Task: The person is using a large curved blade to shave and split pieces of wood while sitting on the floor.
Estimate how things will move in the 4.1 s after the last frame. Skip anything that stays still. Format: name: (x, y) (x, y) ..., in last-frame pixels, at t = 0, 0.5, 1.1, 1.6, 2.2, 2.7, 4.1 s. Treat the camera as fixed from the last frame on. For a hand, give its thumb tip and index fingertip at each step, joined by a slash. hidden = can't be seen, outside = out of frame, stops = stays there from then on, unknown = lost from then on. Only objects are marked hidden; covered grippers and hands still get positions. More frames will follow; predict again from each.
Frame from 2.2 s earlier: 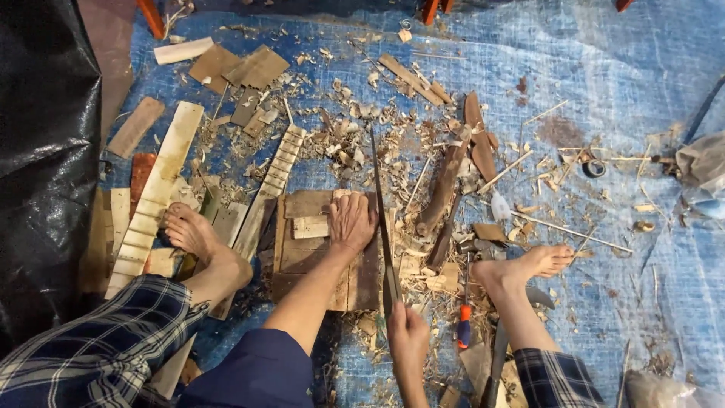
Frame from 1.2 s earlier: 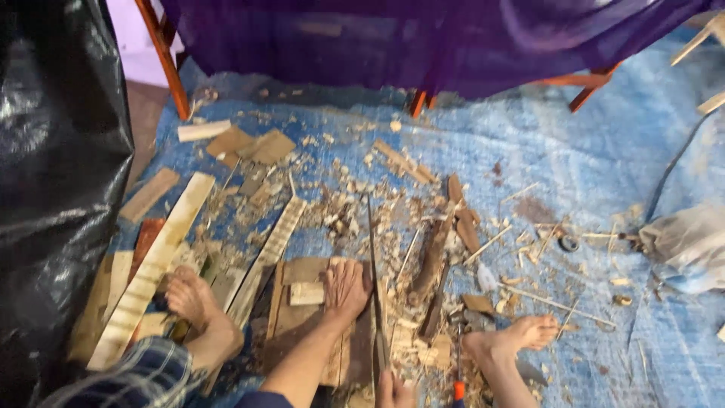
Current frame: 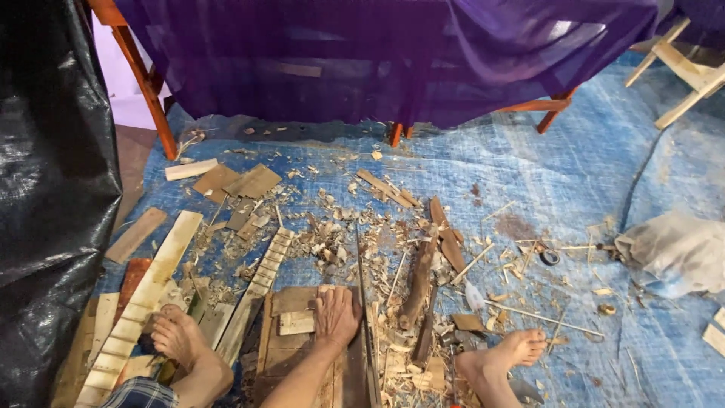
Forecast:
long hand saw: (367, 334) (368, 342) (366, 315) (367, 327) (368, 345) (362, 318) (366, 353)

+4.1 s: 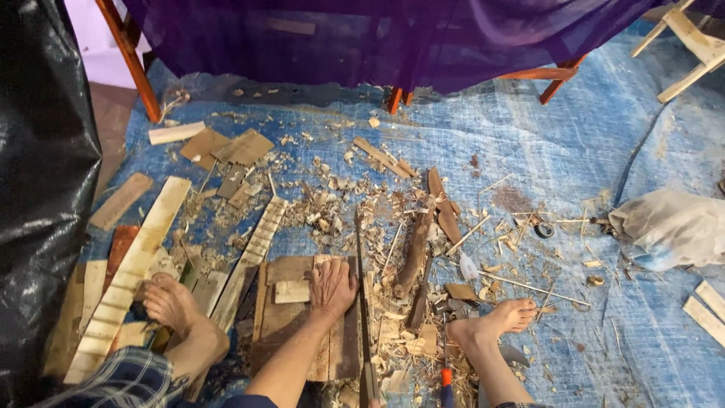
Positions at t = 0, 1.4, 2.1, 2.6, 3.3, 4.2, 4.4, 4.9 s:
long hand saw: (365, 323) (362, 295) (364, 329) (362, 311) (364, 307) (362, 294) (364, 331) (361, 308)

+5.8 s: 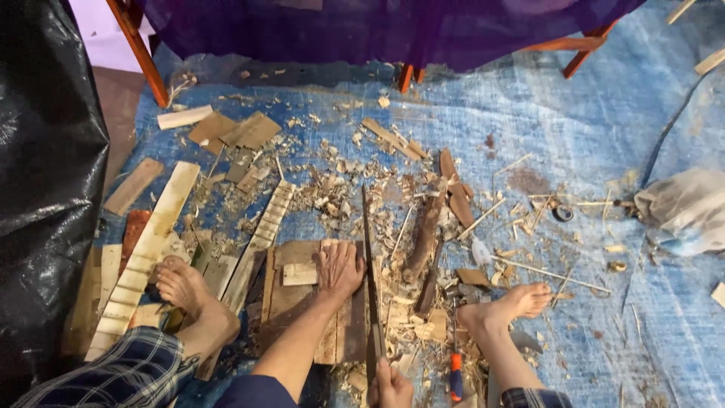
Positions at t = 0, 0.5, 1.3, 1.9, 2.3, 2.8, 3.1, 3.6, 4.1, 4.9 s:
long hand saw: (373, 295) (376, 307) (376, 306) (378, 311) (376, 307) (376, 312) (378, 321) (377, 316) (372, 316) (371, 274)

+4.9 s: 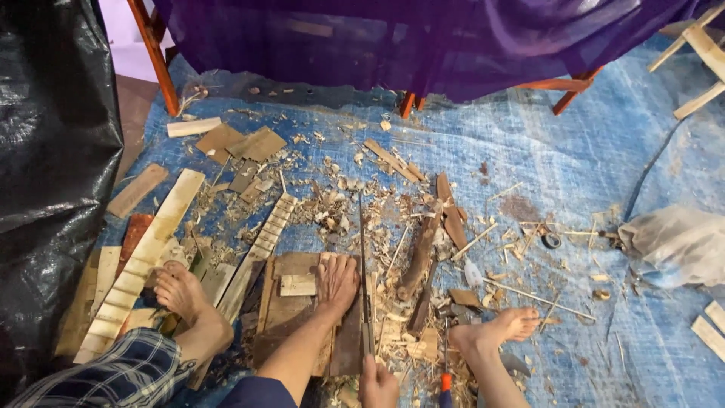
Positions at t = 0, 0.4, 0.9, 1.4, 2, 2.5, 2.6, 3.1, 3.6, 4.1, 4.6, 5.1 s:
long hand saw: (366, 295) (363, 322) (366, 301) (363, 300) (366, 311) (365, 330) (368, 325) (365, 320) (368, 320) (367, 334) (366, 309) (364, 305)
left hand: (352, 272)/(350, 270) (349, 269)/(347, 271) (351, 273)/(346, 264) (348, 273)/(339, 251) (350, 275)/(351, 273) (349, 277)/(352, 276) (349, 278)/(353, 277) (348, 277)/(350, 273) (350, 276)/(352, 275) (349, 275)/(350, 276) (351, 275)/(350, 274) (347, 274)/(349, 270)
right hand: (534, 316)/(537, 327) (526, 302)/(527, 330) (528, 311)/(535, 322) (535, 310)/(541, 320) (527, 308)/(534, 320) (534, 312)/(534, 328) (531, 315)/(532, 331) (528, 311)/(530, 326) (528, 306)/(530, 329) (527, 311)/(531, 324) (528, 310)/(531, 325) (525, 307)/(526, 315)

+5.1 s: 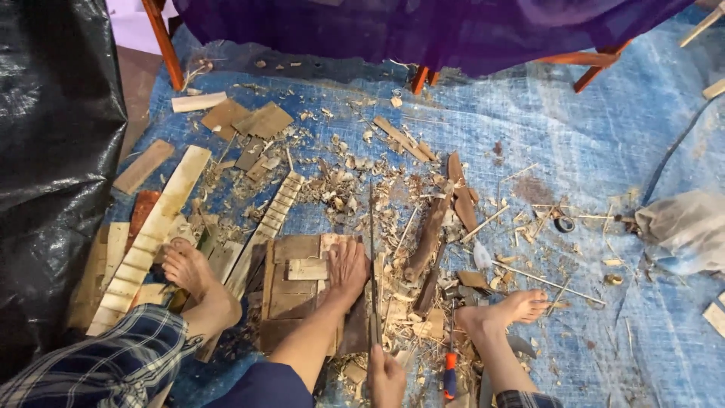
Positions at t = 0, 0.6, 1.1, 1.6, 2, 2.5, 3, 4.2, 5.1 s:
long hand saw: (375, 286) (374, 323) (376, 323) (384, 293) (378, 300) (379, 303) (373, 307) stops
square wooden plank work block: (315, 294) (315, 294) (315, 294) (315, 294) (316, 275) (319, 264) stops
left hand: (359, 254)/(361, 251) (360, 252)/(356, 256) (358, 261)/(353, 262) (319, 322)/(297, 296) (325, 323)/(313, 291) (326, 347)/(318, 345) (360, 385)/(364, 378) (259, 328)/(265, 327) (303, 306)/(309, 310)
right hand: (539, 292)/(539, 300) (549, 301)/(549, 305) (532, 294)/(533, 303) (400, 360)/(395, 393) (402, 366)/(399, 404) (397, 368)/(394, 403) (388, 372)/(384, 404) (382, 378)/(377, 399) (380, 381)/(374, 401)

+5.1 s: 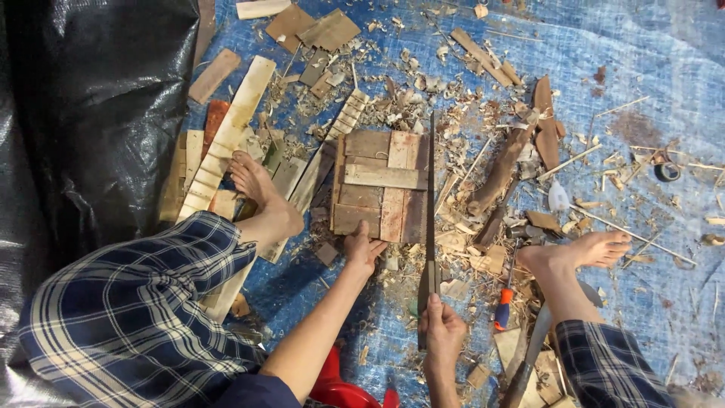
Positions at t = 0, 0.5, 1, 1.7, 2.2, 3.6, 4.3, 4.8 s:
long hand saw: (432, 232) (428, 242) (430, 244) (433, 240) (432, 234) (446, 237) (432, 243) (430, 248)
left hand: (363, 223)/(368, 228) (360, 232)/(359, 242) (382, 189)/(384, 181) (421, 175)/(415, 174) stops
right hand: (434, 300)/(425, 316) (433, 314)/(425, 334) (434, 315)/(425, 335) (430, 309)/(420, 331) (428, 302)/(420, 318) (441, 315)/(432, 333) (431, 316)/(424, 337) (427, 313)/(418, 332)

